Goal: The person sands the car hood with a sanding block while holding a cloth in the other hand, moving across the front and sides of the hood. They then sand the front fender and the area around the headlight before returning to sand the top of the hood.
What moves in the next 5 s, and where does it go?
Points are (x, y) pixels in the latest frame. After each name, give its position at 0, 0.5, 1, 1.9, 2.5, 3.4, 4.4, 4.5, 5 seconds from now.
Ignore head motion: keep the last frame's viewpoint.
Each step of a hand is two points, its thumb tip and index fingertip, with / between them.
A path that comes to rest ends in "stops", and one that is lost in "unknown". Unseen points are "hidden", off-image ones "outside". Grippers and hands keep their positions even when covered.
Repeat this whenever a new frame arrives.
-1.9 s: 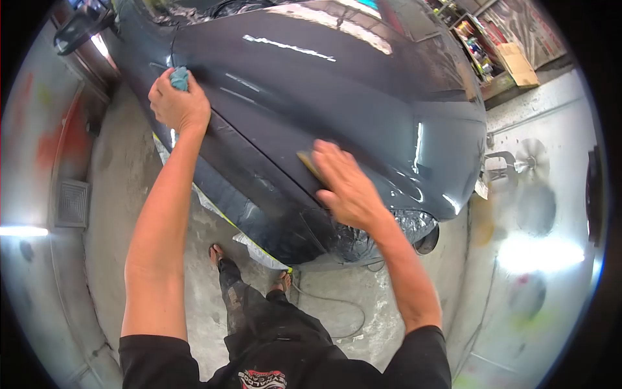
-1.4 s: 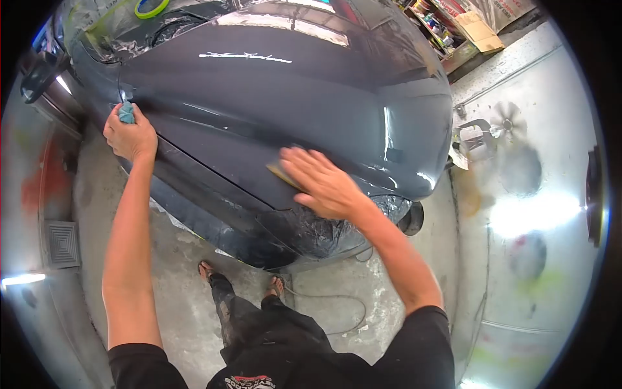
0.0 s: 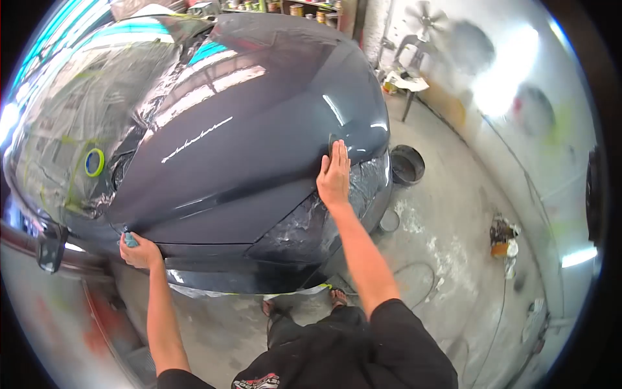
light blue cloth: (131, 240) (133, 212) (293, 141) (91, 216) (86, 234) stops
flat gray and yellow sanding block: (335, 147) (325, 162) (344, 151) (141, 222) (144, 229) (125, 223) (120, 226) (130, 225) (121, 224)
left hand: (131, 233)/(123, 235) (150, 205)/(141, 207) (294, 152)/(293, 142) (99, 206)/(96, 212) (85, 225)/(78, 234) stops
right hand: (321, 157)/(337, 142) (315, 149)/(335, 158) (326, 145)/(352, 149) (145, 240)/(138, 213) (155, 242)/(139, 222) (139, 232)/(121, 230) (133, 237)/(117, 234) (140, 236)/(126, 233) (131, 236)/(118, 231)

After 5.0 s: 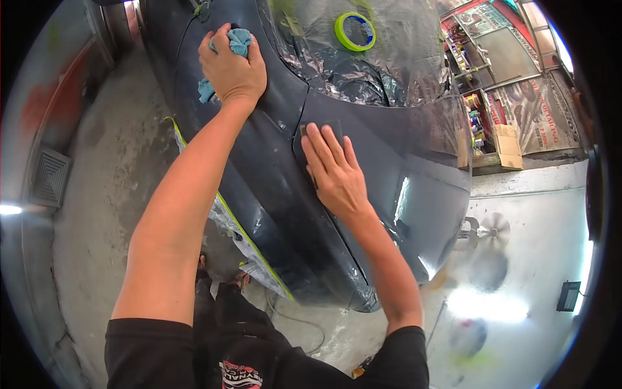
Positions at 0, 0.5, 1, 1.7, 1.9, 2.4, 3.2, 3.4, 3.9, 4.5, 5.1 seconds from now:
flat gray and yellow sanding block: (321, 141) (311, 147) (305, 154) (306, 146) (311, 158) (321, 127) (323, 120) (330, 128) (344, 172) (322, 144) (382, 192)
right hand: (310, 166)/(305, 139) (292, 184)/(297, 145) (285, 187)/(294, 148) (279, 179)/(291, 141) (283, 187)/(296, 151) (292, 148)/(311, 114) (287, 141)/(311, 111) (298, 154)/(318, 118) (315, 202)/(327, 164) (314, 185)/(306, 151) (362, 211)/(383, 187)

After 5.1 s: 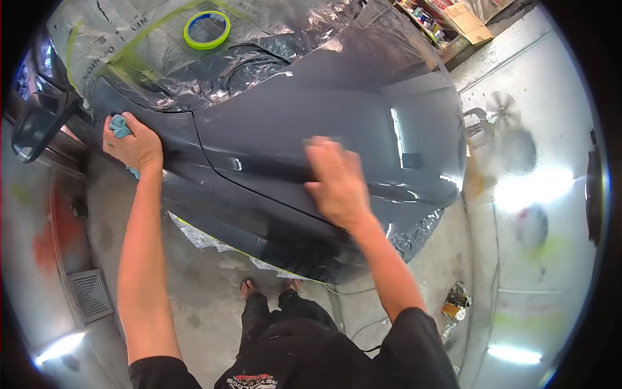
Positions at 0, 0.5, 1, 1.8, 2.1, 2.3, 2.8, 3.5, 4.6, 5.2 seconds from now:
flat gray and yellow sanding block: (324, 153) (295, 129) (230, 126) (211, 119) (209, 118) (214, 128) (214, 124) (243, 111) (216, 128) (213, 126)
right hand: (316, 184)/(320, 148) (268, 151)/(283, 119) (203, 153)/(215, 118) (187, 143)/(196, 111) (189, 144)/(195, 113) (195, 156)/(198, 124) (193, 144)/(204, 112) (222, 131)/(234, 101) (201, 157)/(201, 126) (200, 149)/(199, 120)

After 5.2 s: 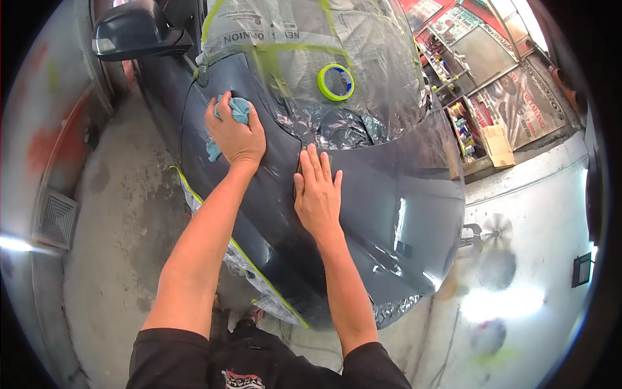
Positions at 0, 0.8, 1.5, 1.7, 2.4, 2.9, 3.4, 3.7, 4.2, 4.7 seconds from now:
flat gray and yellow sanding block: (316, 164) (316, 168) (328, 164) (327, 166) (337, 159) (319, 153) (317, 169) (317, 166) (319, 162) (394, 213)
right hand: (296, 175)/(305, 152) (295, 181)/(305, 157) (310, 177)/(320, 157) (314, 180)/(316, 157) (324, 172)/(321, 152) (305, 169)/(308, 146) (297, 185)/(304, 161) (297, 181)/(308, 158) (296, 176)/(316, 152) (375, 213)/(392, 204)

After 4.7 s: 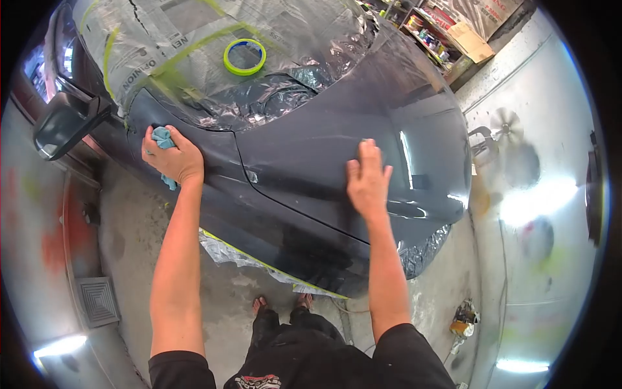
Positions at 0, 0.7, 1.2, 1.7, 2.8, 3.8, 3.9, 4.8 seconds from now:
light blue cloth: (162, 139) (161, 137) (158, 140) (321, 120) (202, 104) stops
flat gray and yellow sanding block: (369, 154) (294, 173) (359, 169) hidden (272, 139) (293, 124) (250, 146) (260, 134)
left hand: (170, 126)/(148, 128) (171, 124)/(150, 127) (164, 127)/(149, 128) (327, 129)/(319, 117) (215, 98)/(206, 90) (208, 99)/(200, 88) (208, 102)/(200, 89) (207, 106)/(201, 88)
right hand: (348, 163)/(364, 145) (268, 194)/(284, 168) (337, 183)/(347, 163) (283, 168)/(289, 142) (267, 161)/(271, 130) (272, 142)/(288, 115) (234, 171)/(241, 137) (238, 157)/(250, 125)

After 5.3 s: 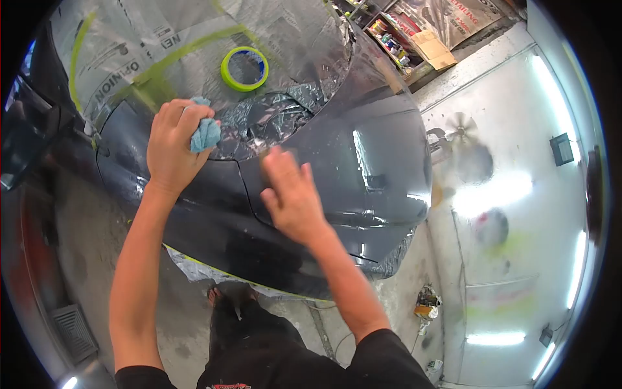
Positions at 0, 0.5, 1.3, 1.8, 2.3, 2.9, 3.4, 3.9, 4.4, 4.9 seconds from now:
flat gray and yellow sanding block: (278, 164) (329, 119) (335, 125) (330, 119) (369, 107) (359, 92) (357, 82) (351, 80) (352, 82) (355, 67)
left hand: (215, 124)/(207, 113) (214, 124)/(209, 114) (208, 124)/(207, 113) (211, 123)/(210, 113) (209, 121)/(209, 110) (205, 125)/(205, 115) (203, 126)/(203, 114) (204, 127)/(204, 116) (204, 127)/(203, 117) (200, 132)/(196, 123)
right hand: (264, 195)/(269, 157) (321, 135)/(325, 114) (332, 143)/(332, 122) (322, 136)/(325, 114) (358, 105)/(363, 98) (358, 97)/(363, 83) (347, 82)/(350, 73) (342, 83)/(347, 74) (345, 84)/(346, 75) (350, 69)/(351, 63)

